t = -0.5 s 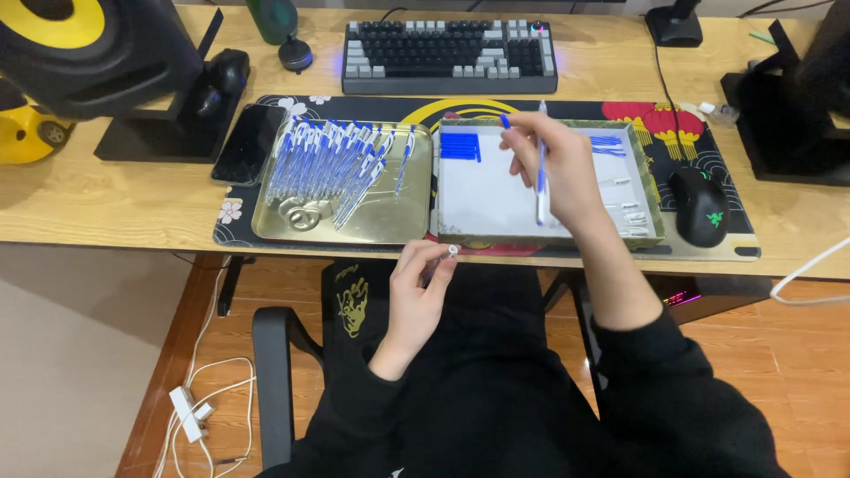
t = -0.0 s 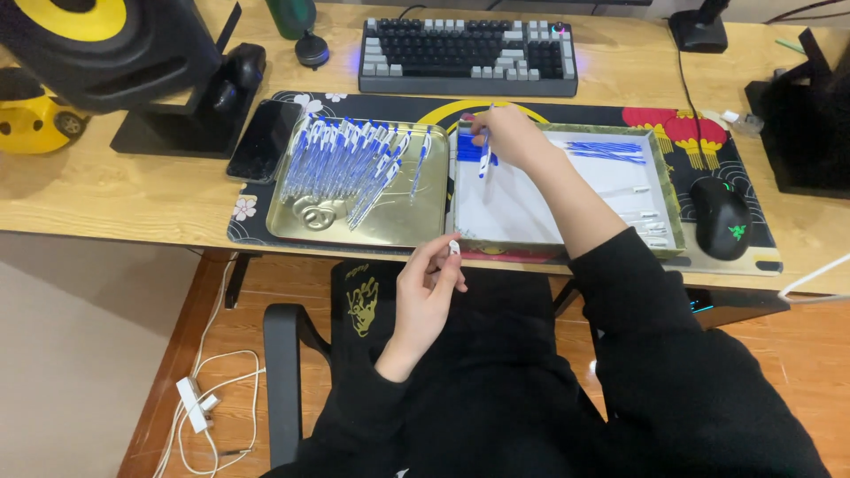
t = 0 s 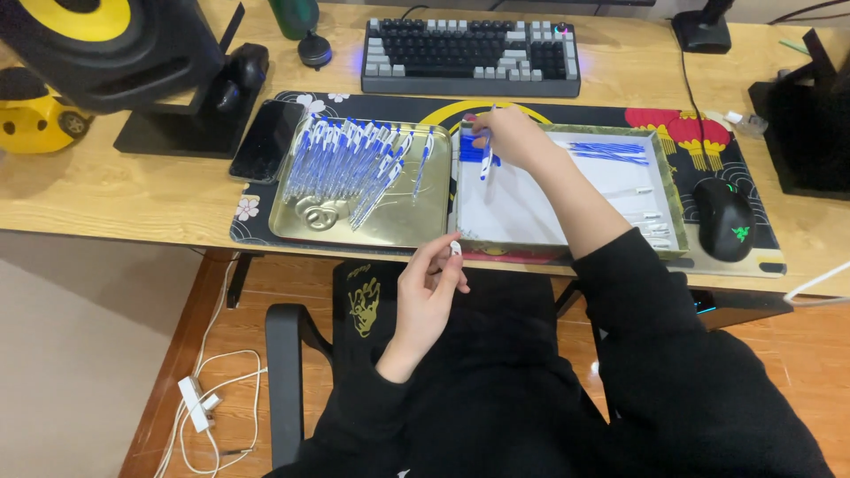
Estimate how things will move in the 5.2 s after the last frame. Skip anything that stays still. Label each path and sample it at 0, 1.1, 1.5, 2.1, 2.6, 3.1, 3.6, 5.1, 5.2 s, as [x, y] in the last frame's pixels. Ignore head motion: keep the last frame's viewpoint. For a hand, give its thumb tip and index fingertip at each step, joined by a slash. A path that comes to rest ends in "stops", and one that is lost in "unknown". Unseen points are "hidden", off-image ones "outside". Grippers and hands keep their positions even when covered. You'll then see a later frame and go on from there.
blue and white pen: [487, 151] [539, 305] [555, 289] [675, 215] [644, 215] [642, 205] [596, 261] [519, 278] [507, 299]
clear pen barrel: [456, 248] [501, 278] [515, 233] [619, 157] [613, 204] [608, 206] hidden hidden hidden
thin blue ink refill: hidden hidden [499, 267] [508, 261] [508, 261] [515, 261] [515, 257] [453, 249] [455, 261]
left hand: [457, 259]/[460, 236] [457, 256]/[465, 254] [496, 283]/[502, 272] [497, 282]/[500, 272] [498, 284]/[505, 274] [501, 287]/[508, 281] [499, 283]/[503, 274] [477, 278]/[482, 277] [476, 280]/[480, 280]
right hand: [475, 142]/[471, 135] [489, 284]/[483, 266] [510, 254]/[509, 242] [625, 188]/[626, 177] [630, 200]/[617, 201] [616, 191]/[610, 190] [542, 251]/[525, 229] [461, 263]/[444, 253] [457, 272]/[445, 262]

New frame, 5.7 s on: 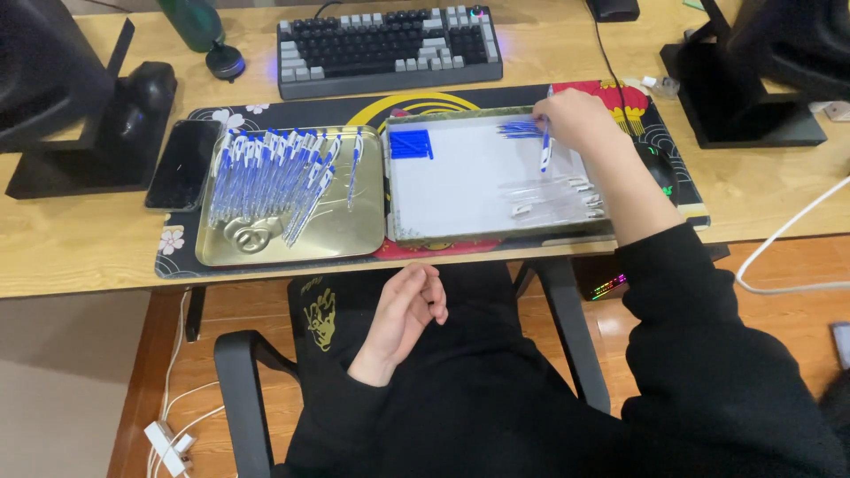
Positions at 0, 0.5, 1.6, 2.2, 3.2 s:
blue and white pen: [546, 139] [554, 128] [578, 138] [569, 236] [517, 299]
blue and white pen: [311, 210] [311, 210] [308, 191] [301, 195] [406, 264]
left hand: [425, 272]/[438, 277] [424, 270]/[436, 274] [320, 201]/[310, 193] [330, 196]/[322, 191] [398, 265]/[385, 250]
right hand: [542, 122]/[538, 124] [554, 113]/[550, 109] [550, 116]/[548, 119] [530, 194]/[524, 200] [486, 257]/[443, 224]

